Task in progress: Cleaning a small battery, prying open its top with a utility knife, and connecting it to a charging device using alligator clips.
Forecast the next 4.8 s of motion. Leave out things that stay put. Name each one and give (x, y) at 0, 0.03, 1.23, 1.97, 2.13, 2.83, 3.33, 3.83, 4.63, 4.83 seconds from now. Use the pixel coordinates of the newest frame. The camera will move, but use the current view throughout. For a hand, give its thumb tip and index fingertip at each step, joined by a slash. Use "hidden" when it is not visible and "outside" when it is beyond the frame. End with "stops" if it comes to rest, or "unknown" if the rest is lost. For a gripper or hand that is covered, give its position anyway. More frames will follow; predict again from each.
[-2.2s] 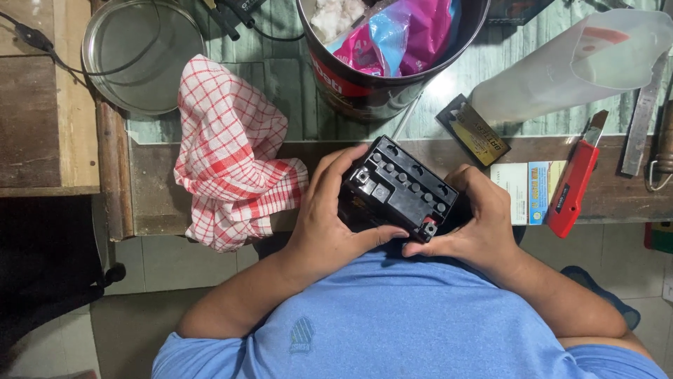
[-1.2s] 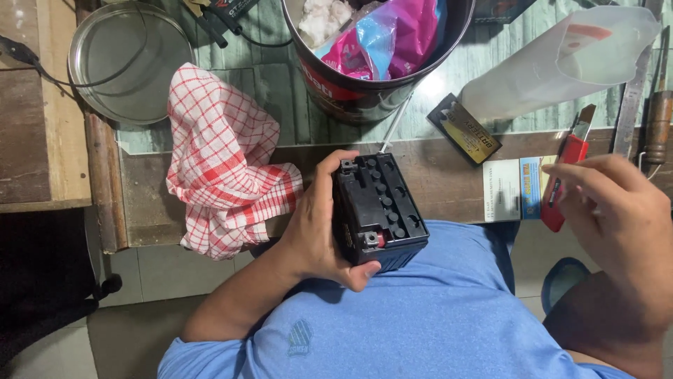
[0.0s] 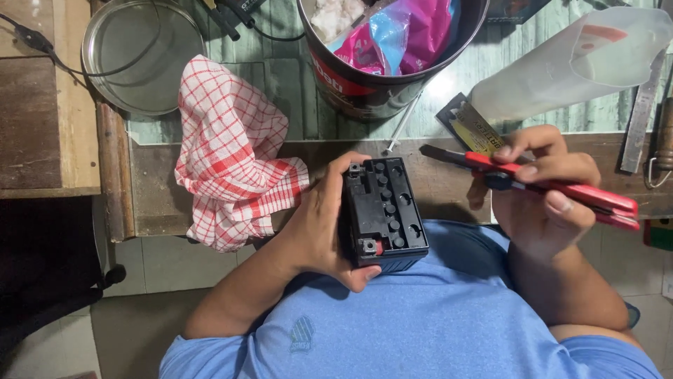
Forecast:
red utility knife: (536, 183) (529, 176) (505, 153) (501, 152) (506, 150) (508, 150) (505, 153) (495, 179) (507, 168) (508, 169)
left hand: (379, 270)/(363, 159) (378, 271)/(363, 159) (378, 275)/(367, 164) (379, 277)/(368, 166) (378, 278)/(369, 167) (379, 276)/(370, 166) (379, 277)/(370, 166) (379, 279)/(374, 169) stops
right hand: (550, 192)/(524, 181) (540, 185)/(513, 173) (500, 156)/(503, 143) (497, 156)/(499, 143) (499, 154)/(501, 141) (500, 154)/(502, 142) (497, 160)/(501, 144) (502, 195)/(497, 178) (510, 167)/(504, 165) (511, 165)/(503, 165)

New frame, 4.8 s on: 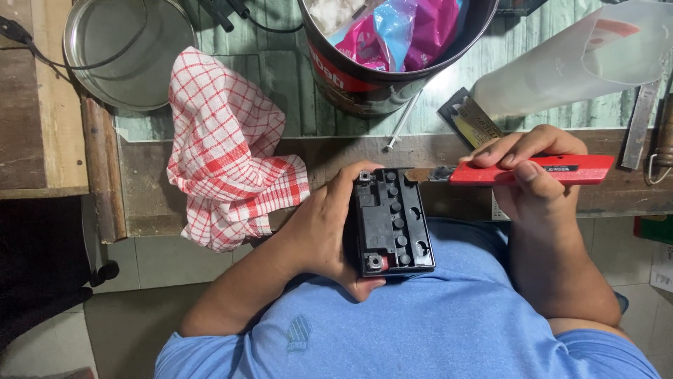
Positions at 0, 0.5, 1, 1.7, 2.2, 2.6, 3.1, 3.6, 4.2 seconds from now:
red utility knife: (520, 171) (519, 170) (516, 169) (506, 174) (512, 167) (503, 164) (502, 163) (559, 188) (530, 212)
right hand: (518, 164)/(509, 164) (521, 163)/(511, 162) (519, 162)/(507, 161) (540, 178)/(494, 164) (541, 161)/(508, 155) (527, 153)/(497, 152) (525, 155)/(498, 152) (601, 196)/(573, 163) (522, 227)/(517, 200)

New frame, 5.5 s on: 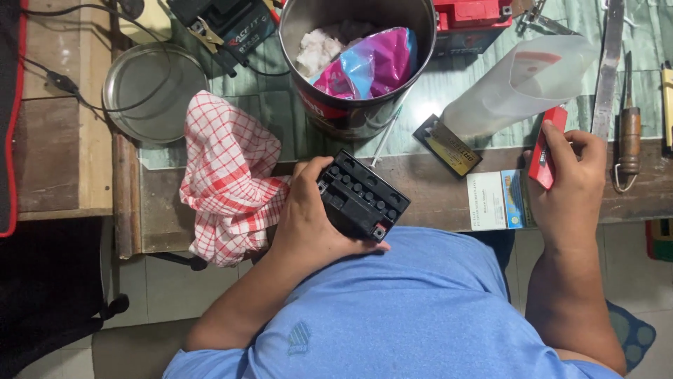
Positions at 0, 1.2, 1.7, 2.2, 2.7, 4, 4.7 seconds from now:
small black battery with cell caps: (363, 198) (361, 196) (361, 198) (363, 196) (365, 195) (375, 203) (375, 203)
battery cover with gold label: (447, 146) (447, 146) (447, 146) (447, 146) (447, 146) (447, 146) (440, 165)
left hand: (385, 249)/(326, 158) (301, 145)/(298, 151) (344, 169)/(337, 147) (335, 149)/(336, 156) (332, 156)/(330, 159) (328, 238)/(330, 171) (311, 208)/(314, 207)
right hand: (533, 156)/(548, 123) (545, 160)/(553, 119) (557, 172)/(560, 121) (392, 258)/(391, 176) (376, 240)/(389, 170) (436, 226)/(435, 174) (461, 180)/(455, 156)

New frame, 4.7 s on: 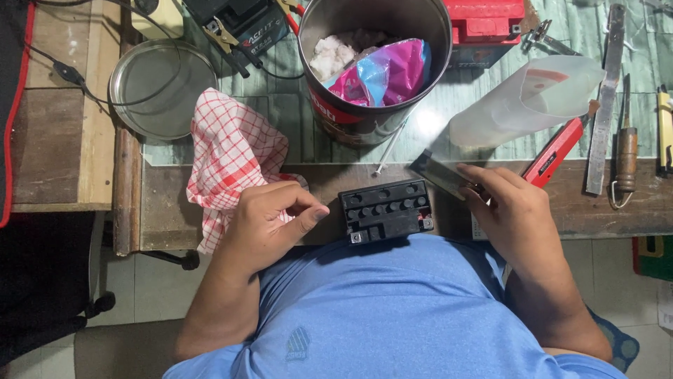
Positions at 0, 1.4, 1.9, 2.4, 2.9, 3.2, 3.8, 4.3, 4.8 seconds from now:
small black battery with cell caps: (386, 212) (385, 214) (386, 215) (383, 215) (383, 215) (384, 215) (385, 216) (385, 219) (377, 222)
battery cover with gold label: (446, 176) (383, 204) (384, 206) (382, 205) (382, 204) (382, 205) (383, 206) (383, 209) (376, 210)
left hand: (323, 213)/(324, 212) (368, 230)/(369, 181) (353, 238)/(362, 200) (350, 255)/(357, 211) (359, 260)/(358, 210) (343, 255)/(336, 203) (361, 249)/(361, 217) (390, 246)/(398, 219) (378, 259)/(377, 209)
right hand: (467, 191)/(462, 167) (423, 223)/(435, 180) (424, 212)/(424, 187) (425, 207)/(424, 187) (425, 202)/(426, 186) (426, 204)/(424, 181) (432, 216)/(419, 178) (429, 235)/(409, 199) (418, 228)/(408, 204)

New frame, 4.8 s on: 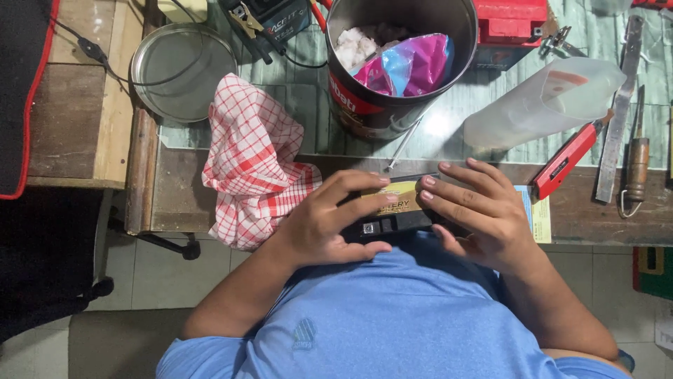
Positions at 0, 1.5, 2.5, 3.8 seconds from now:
small black battery with cell caps: (391, 213) (406, 215) (397, 209) outside
battery cover with gold label: (391, 199) (408, 203) (386, 199) outside
left hand: (390, 249)/(393, 198) (373, 203)/(386, 178) (351, 214)/(367, 148) (415, 220)/(412, 166)
right hand: (431, 221)/(422, 196) (446, 201)/(416, 171) (371, 255)/(370, 166) (672, 79)/outside

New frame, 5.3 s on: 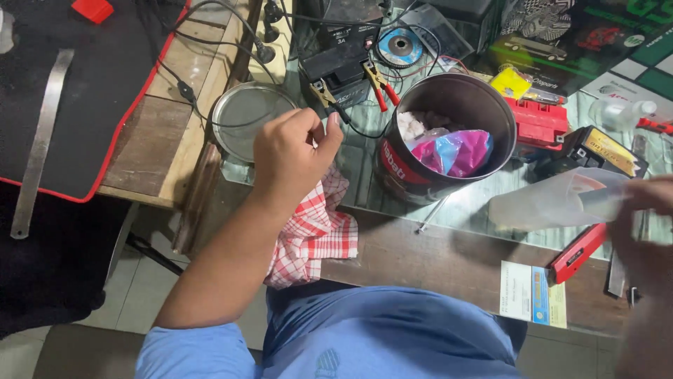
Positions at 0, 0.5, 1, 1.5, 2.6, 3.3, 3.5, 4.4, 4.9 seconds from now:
red and white checkered cloth: (313, 226) (304, 223) (269, 223) (214, 230) stops
metal can holding trash: (449, 137) (443, 140) (375, 171) (268, 165) stops
black battery with printed side: (339, 72) (339, 72) (339, 72) (339, 72) (339, 72) (355, 80) (372, 95) (408, 129) (410, 130)
red alligator clip: (380, 85) (380, 85) (380, 85) (380, 85) (378, 78) (397, 98) (414, 114) (452, 153) (451, 155)
black alligator clip: (328, 100) (328, 100) (328, 100) (328, 100) (328, 100) (328, 100) (328, 100) (389, 159) (389, 158)
left hand: (335, 115)/(312, 143) (313, 167)/(300, 161) (231, 175)/(230, 179) (307, 228)/(182, 151) (331, 224)/(235, 190) (375, 267)/(343, 242) (398, 273)/(381, 234) (368, 170)/(405, 165) (381, 168)/(421, 170)
right hand: (560, 206)/(563, 185) (450, 184)/(452, 179) (382, 230)/(378, 223) (307, 225)/(290, 214) (378, 95)/(400, 99) (396, 115)/(418, 120) (412, 133)/(437, 139) (448, 178)/(464, 172) (444, 176)/(464, 183)

